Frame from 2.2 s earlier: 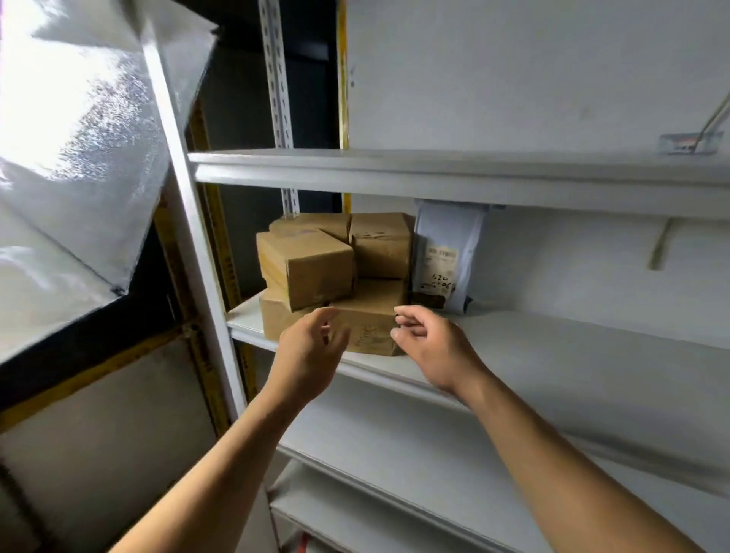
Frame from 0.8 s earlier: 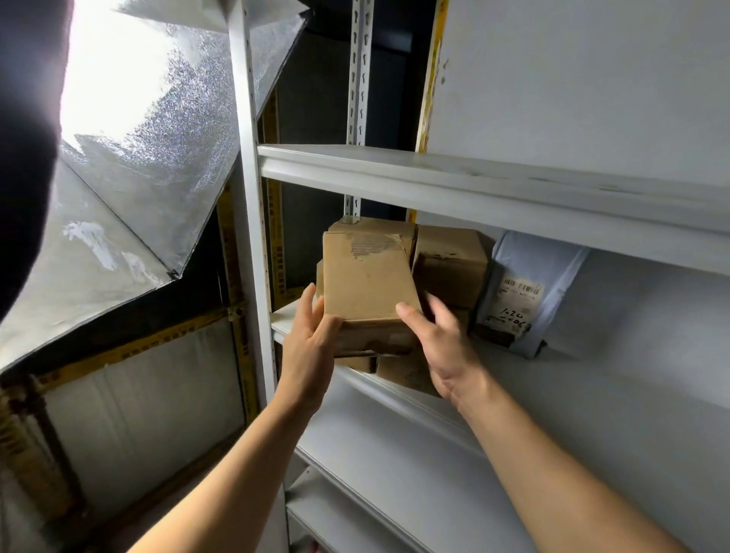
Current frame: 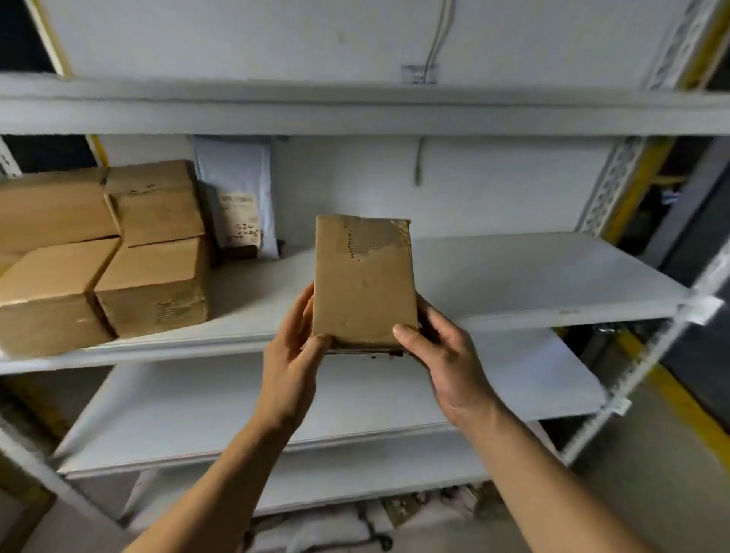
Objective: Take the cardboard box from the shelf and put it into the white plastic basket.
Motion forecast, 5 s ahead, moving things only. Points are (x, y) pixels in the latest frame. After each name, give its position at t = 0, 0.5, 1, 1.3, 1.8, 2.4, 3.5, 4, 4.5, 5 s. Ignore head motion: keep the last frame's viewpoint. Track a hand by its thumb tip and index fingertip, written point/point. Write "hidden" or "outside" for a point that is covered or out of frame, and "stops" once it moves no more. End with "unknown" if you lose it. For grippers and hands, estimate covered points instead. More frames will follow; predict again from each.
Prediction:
brown cardboard box with torn patch: (364, 284) (716, 468) outside outside outside outside hidden hidden hidden hidden
left hand: (337, 326)/(318, 282) (660, 484)/(657, 436) outside outside outside outside (566, 405)/(553, 385) (310, 334)/(300, 315) (146, 277)/(131, 258) (147, 207)/(117, 194)
right hand: (398, 330)/(404, 293) outside outside outside outside outside (634, 439)/(630, 408) (370, 337)/(368, 310) (198, 286)/(200, 265) (165, 198)/(198, 176)

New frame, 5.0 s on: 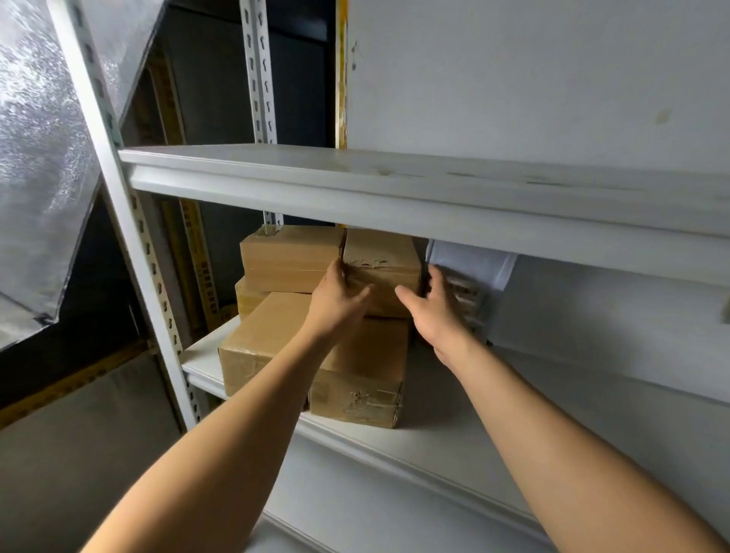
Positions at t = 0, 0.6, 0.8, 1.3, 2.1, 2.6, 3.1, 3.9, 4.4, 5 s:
brown cardboard box with torn patch: (381, 271) (379, 293) (376, 298) (446, 321) outside hidden hidden hidden hidden hidden
left hand: (376, 287)/(353, 265) (355, 270)/(336, 285) (353, 280)/(336, 278) (422, 374)/(400, 313) outside unknown
right hand: (396, 281)/(430, 259) (405, 274)/(422, 275) (406, 284)/(413, 283) (477, 389)/(483, 352) unknown

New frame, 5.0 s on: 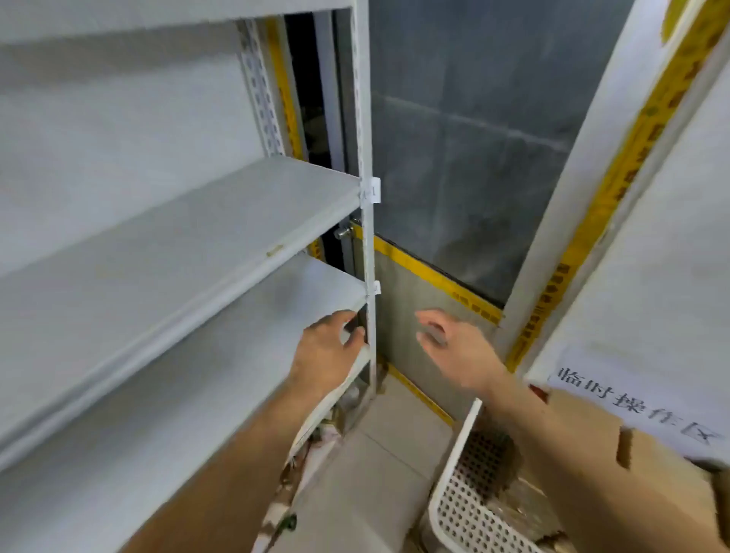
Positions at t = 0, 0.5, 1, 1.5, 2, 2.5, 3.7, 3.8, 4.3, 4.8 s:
pale blue mailer parcel with label: outside outside outside outside outside outside (291, 291) (380, 306) (640, 429) outside
left hand: (360, 324)/(353, 311) (40, 401)/(7, 382) outside outside outside outside (258, 300)/(278, 293) (339, 310)/(353, 299) (578, 416)/(581, 414) outside
right hand: (419, 332)/(416, 315) (152, 344)/(139, 318) outside outside outside outside (358, 310)/(354, 282) (432, 327)/(425, 303) (661, 480)/(657, 454) outside

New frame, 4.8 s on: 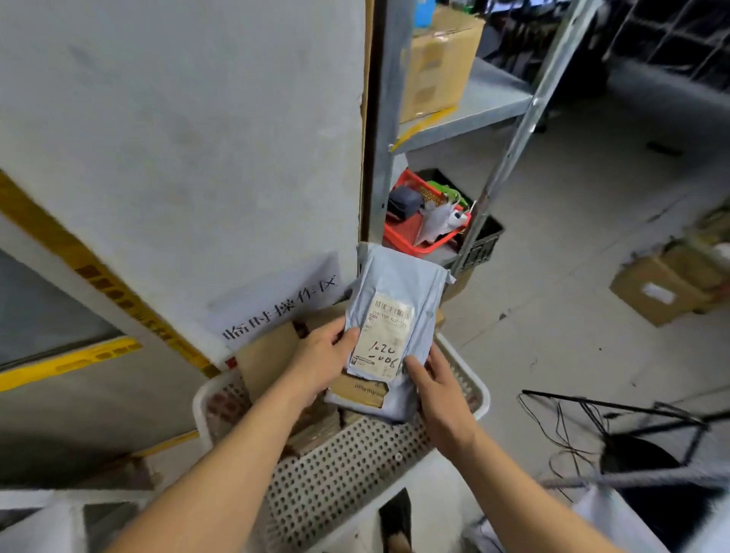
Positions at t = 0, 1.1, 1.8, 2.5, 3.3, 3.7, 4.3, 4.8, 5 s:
pale blue mailer parcel with label: (390, 331) (405, 278) stops
left hand: (355, 328)/(365, 321) (371, 266)/(372, 264) (156, 357)/(162, 341) unknown
right hand: (407, 356)/(408, 333) (404, 300)/(417, 290) (231, 358)/(236, 329) unknown

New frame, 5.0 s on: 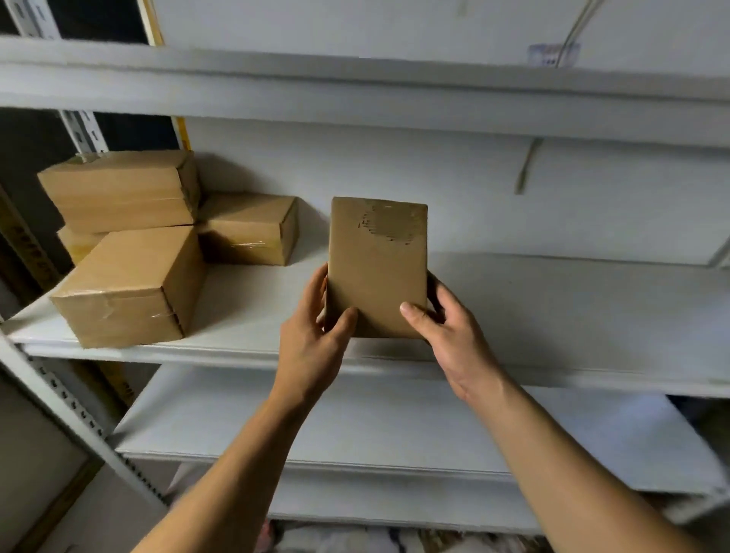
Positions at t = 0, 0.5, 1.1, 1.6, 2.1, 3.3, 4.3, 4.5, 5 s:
brown cardboard box with torn patch: (378, 268) (629, 360) outside hidden hidden hidden hidden hidden hidden
left hand: (352, 309)/(326, 263) (669, 447)/(663, 373) outside unknown
right hand: (404, 305)/(413, 272) outside outside unknown

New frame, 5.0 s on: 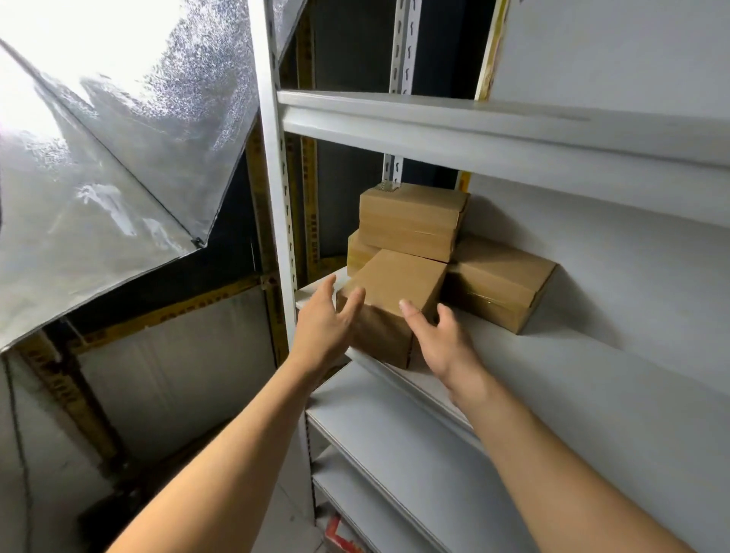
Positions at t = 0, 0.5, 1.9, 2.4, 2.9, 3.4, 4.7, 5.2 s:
brown cardboard box with clear tape: (391, 303) (389, 304) outside hidden hidden hidden hidden hidden
left hand: (363, 284)/(335, 270) (363, 286)/(363, 292) outside unknown
right hand: (405, 300)/(435, 300) (401, 301)/(417, 313) outside unknown

